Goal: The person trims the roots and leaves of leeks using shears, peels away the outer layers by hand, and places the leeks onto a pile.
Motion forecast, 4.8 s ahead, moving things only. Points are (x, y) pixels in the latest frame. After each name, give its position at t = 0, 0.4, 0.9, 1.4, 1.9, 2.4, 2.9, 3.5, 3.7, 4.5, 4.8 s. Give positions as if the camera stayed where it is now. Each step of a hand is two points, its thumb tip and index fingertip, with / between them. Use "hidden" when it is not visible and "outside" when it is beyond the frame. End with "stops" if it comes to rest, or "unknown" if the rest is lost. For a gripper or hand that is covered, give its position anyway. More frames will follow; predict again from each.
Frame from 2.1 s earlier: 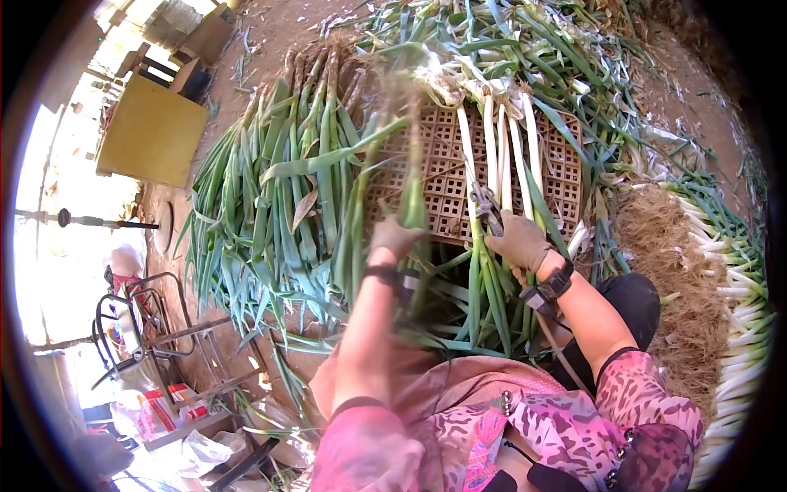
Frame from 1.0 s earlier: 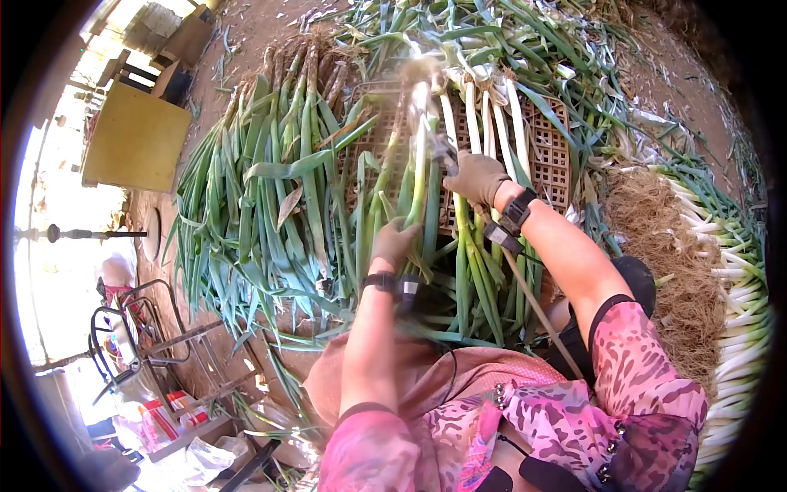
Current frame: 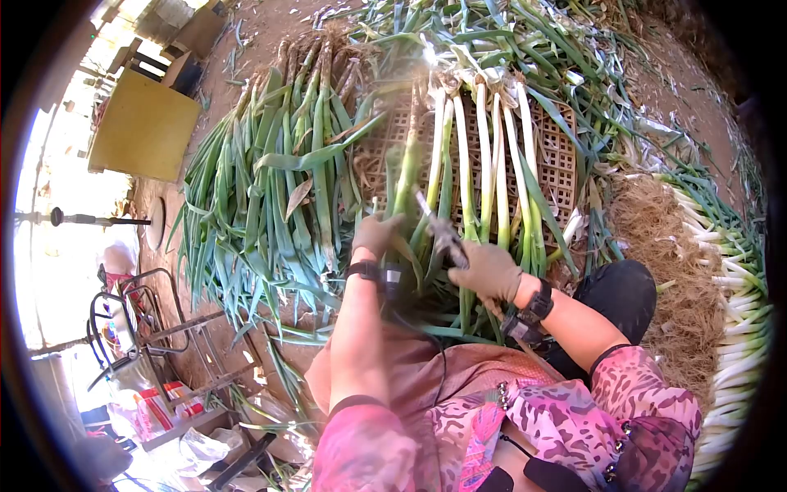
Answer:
metal shears with hose: (443, 234) (439, 203) (438, 241) (423, 140) (481, 188) (548, 196) stops
single leek: (432, 191) (432, 191) (432, 191) (432, 191) (432, 191) (437, 166) (414, 145) hidden hidden hidden hidden
single leek: (403, 187) (403, 184) (405, 188) (406, 191) (389, 177) (414, 166) (384, 158) hidden hidden hidden hidden
bunch of peeled leeks: (484, 191) (484, 191) (484, 191) (484, 191) (484, 191) (500, 180) (498, 172) (463, 146) (456, 154) (447, 185) (448, 197)
left hand: (403, 219)/(392, 218) (390, 206)/(389, 217) (396, 208)/(394, 216) (395, 211)/(395, 217) (372, 215)/(360, 207) (430, 199)/(402, 182) (401, 181)/(390, 173) (418, 168)/(402, 158) (442, 170)/(426, 162) (418, 176)/(407, 169) (461, 192)/(443, 168)
right hand: (454, 273)/(469, 257) (446, 233)/(462, 222) (447, 273)/(464, 257) (426, 164)/(443, 164) (486, 220)/(504, 210) (491, 191)/(513, 177) (484, 181)/(507, 160) (455, 158)/(462, 160) (454, 167)/(454, 174) (476, 201)/(446, 192) (429, 223)/(421, 206)

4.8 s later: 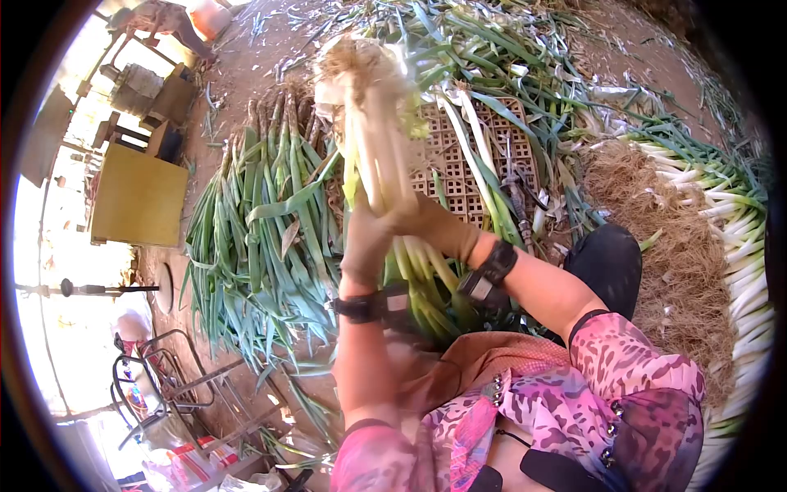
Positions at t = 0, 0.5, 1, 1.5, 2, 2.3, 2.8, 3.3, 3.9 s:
bunch of peeled leeks: (391, 203) (327, 228) (337, 220) (344, 219) (346, 214) (340, 214) (376, 202) (376, 222) (371, 233)
left hand: (403, 197)/(390, 182) (345, 216)/(334, 210) (357, 209)/(352, 204) (359, 211)/(353, 204) (362, 208)/(358, 204) (368, 212)/(360, 206) (386, 206)/(385, 195) (424, 240)/(415, 203) (401, 253)/(399, 212)
right hand: (388, 230)/(382, 219) (447, 167)/(448, 158) (479, 158)/(492, 159) (470, 132)/(475, 146) (433, 181)/(435, 183) (435, 172)/(450, 167) (404, 201)/(393, 191) (374, 188)/(356, 162) (414, 175)/(402, 129)

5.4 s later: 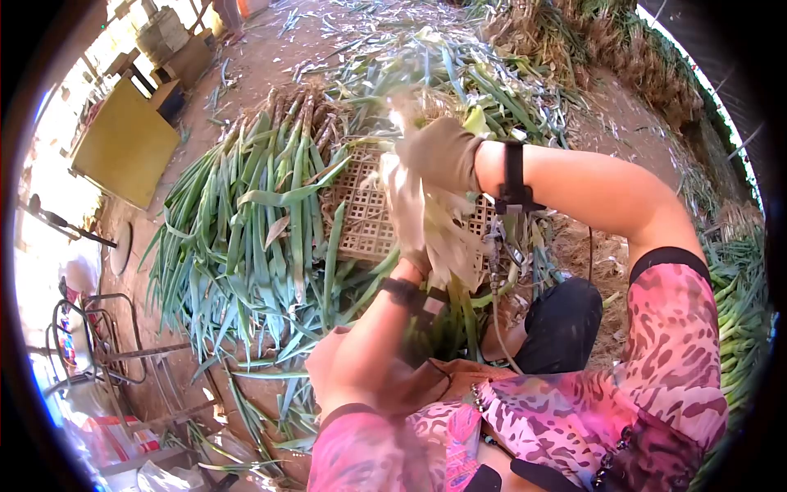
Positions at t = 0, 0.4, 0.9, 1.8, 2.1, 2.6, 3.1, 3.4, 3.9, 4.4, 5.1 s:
bunch of peeled leeks: (428, 234) (399, 222) (343, 234) (630, 289) (621, 296) (626, 291) (625, 297) (626, 309) (606, 306) (607, 299) (600, 289)
handful of leek peels and leaves: (437, 178) (536, 50) (468, 77) hidden hidden hidden hidden hidden hidden hidden hidden
left hand: (440, 211)/(428, 186) (416, 223)/(411, 209) (352, 220)/(351, 193) (655, 283)/(645, 270) (627, 275)/(619, 272) (635, 275)/(631, 271) (633, 311)/(625, 282) (632, 317)/(628, 276) (605, 322)/(617, 266) (611, 314)/(606, 264) (619, 318)/(613, 288)
right hand: (424, 154)/(420, 147) (522, 56)/(529, 52) (467, 98)/(471, 59) (623, 304)/(604, 293) (653, 310)/(638, 290) (711, 269)/(703, 262) (710, 227)/(705, 227) (670, 255)/(660, 261) (680, 224)/(679, 222) (640, 283)/(635, 276) (626, 263)/(621, 256)

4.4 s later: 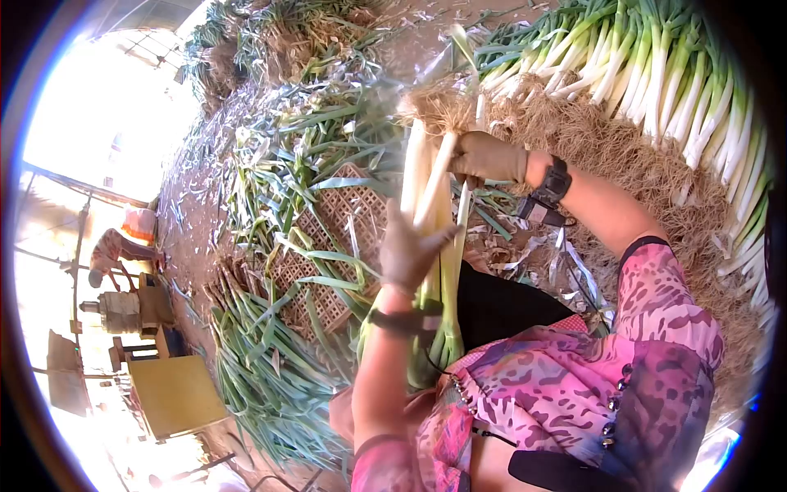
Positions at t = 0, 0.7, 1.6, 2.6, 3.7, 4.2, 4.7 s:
bunch of peeled leeks: (428, 228) (414, 228) (415, 234) (409, 236) (215, 329) (123, 366) (443, 331)
left hand: (448, 232)/(401, 202) (443, 238)/(422, 214) (433, 245)/(422, 219) (429, 239)/(423, 218) (181, 316)/(179, 299) (101, 346)/(78, 321) (498, 317)/(487, 288)
right hand: (442, 176)/(447, 166) (435, 162)/(428, 161) (469, 50)/(464, 51) (505, 115)/(494, 99) (306, 152)/(280, 133) (263, 282)/(170, 274) (533, 300)/(499, 276)

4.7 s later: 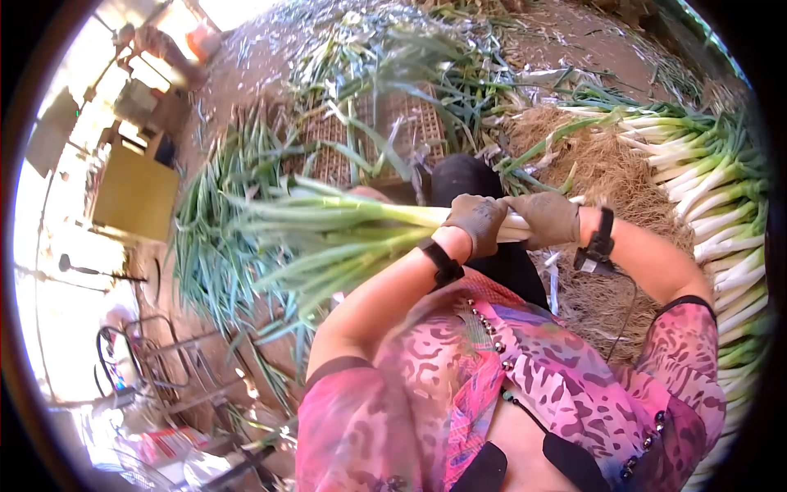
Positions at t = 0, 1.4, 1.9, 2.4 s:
bunch of peeled leeks: (437, 221) hidden (748, 350) (750, 348)

